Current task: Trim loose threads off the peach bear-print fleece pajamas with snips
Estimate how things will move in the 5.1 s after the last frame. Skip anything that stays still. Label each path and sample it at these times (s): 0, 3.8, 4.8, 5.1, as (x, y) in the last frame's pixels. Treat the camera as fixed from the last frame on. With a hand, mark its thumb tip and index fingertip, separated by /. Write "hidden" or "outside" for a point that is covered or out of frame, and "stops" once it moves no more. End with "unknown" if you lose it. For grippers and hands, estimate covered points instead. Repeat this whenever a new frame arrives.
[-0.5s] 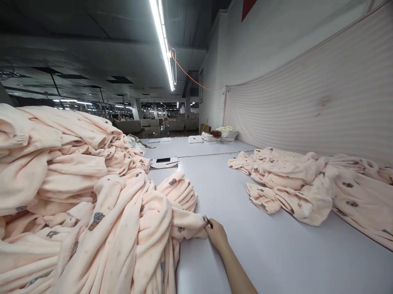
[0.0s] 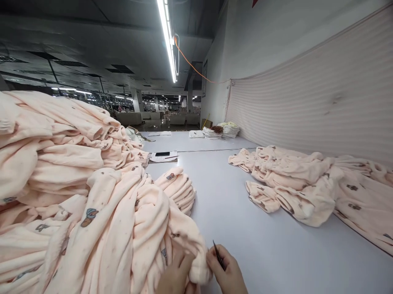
black thread snips: (219, 256) (216, 228) (222, 230) (224, 230)
peach bear-print fleece pajama top: (161, 237) hidden (174, 271) (182, 272)
right hand: (208, 258)/(211, 263) (202, 216)/(200, 211) unknown

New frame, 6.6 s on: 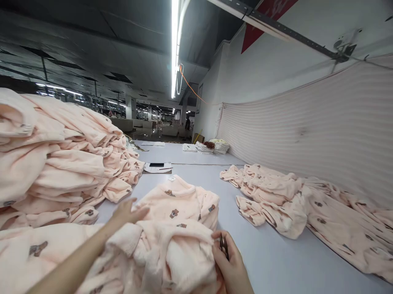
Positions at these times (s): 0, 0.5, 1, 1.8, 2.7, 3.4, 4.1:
black thread snips: (223, 245) hidden hidden (182, 279) (272, 290) outside (254, 241)
peach bear-print fleece pajama top: (181, 260) (178, 250) (172, 271) (174, 268) (204, 270) (204, 278) (216, 287)
left hand: (146, 204)/(138, 199) (150, 213)/(140, 224) (152, 227)/(145, 241) (153, 236)/(150, 247) outside/(180, 268) outside (195, 293)/outside
right hand: (214, 243)/(214, 243) (210, 251)/(208, 252) unknown

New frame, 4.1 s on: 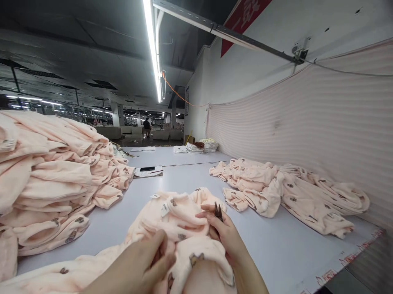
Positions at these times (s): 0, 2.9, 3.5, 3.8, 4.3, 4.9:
black thread snips: (218, 214) (209, 201) (212, 221) (190, 234) (195, 253) (195, 257)
peach bear-print fleece pajama top: (187, 249) (176, 255) (171, 239) (157, 237) (156, 238) (158, 242)
left hand: (171, 254)/(165, 260) (153, 269)/(161, 262) (179, 274)/(183, 255) (171, 247)/(176, 231) (164, 247)/(169, 242) (169, 257)/(171, 247)
right hand: (208, 215)/(203, 209) (198, 202)/(199, 200) (202, 227)/(202, 220) (182, 234)/(181, 237) (184, 260)/(185, 256) (187, 257)/(180, 256)

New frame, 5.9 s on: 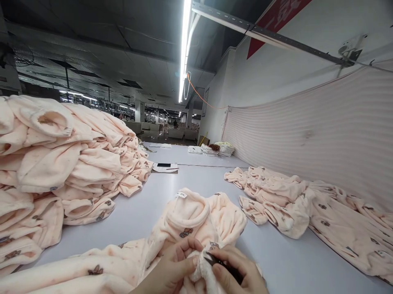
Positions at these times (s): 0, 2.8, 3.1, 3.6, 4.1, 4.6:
black thread snips: (222, 265) hidden hidden (172, 275) (166, 280) (222, 216)
peach bear-print fleece pajama top: (187, 240) (194, 271) (190, 265) (184, 257) (183, 256) (195, 250)
left hand: (200, 260)/(199, 253) (172, 243)/(175, 235) (160, 278)/(166, 277) (150, 274)/(160, 277) (151, 273)/(161, 276) (186, 249)/(193, 224)

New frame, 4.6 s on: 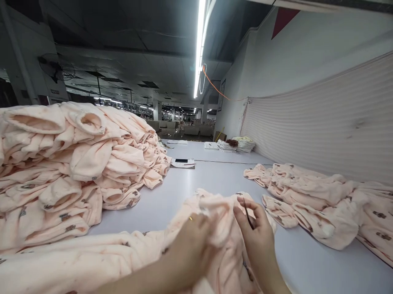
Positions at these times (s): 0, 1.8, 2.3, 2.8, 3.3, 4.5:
black thread snips: (247, 214) hidden outside outside (211, 288) (202, 281)
peach bear-print fleece pajama top: (218, 245) (213, 273) (214, 267) (227, 264) (213, 260) (207, 259)
left hand: (209, 243)/(215, 219) (194, 288)/(198, 287) outside (205, 233)/(210, 227) outside/(193, 293) outside/(193, 280)

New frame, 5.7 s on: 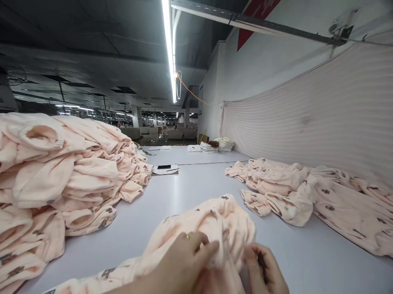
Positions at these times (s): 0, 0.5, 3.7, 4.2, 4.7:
black thread snips: hidden (224, 261) hidden (238, 267) (218, 271)
peach bear-print fleece pajama top: (203, 245) (202, 252) (194, 249) (204, 246) (200, 254)
left hand: (205, 259)/(217, 243) (199, 237)/(218, 237) (146, 267)/(156, 259) (220, 251)/(214, 247) (191, 262)/(201, 260)

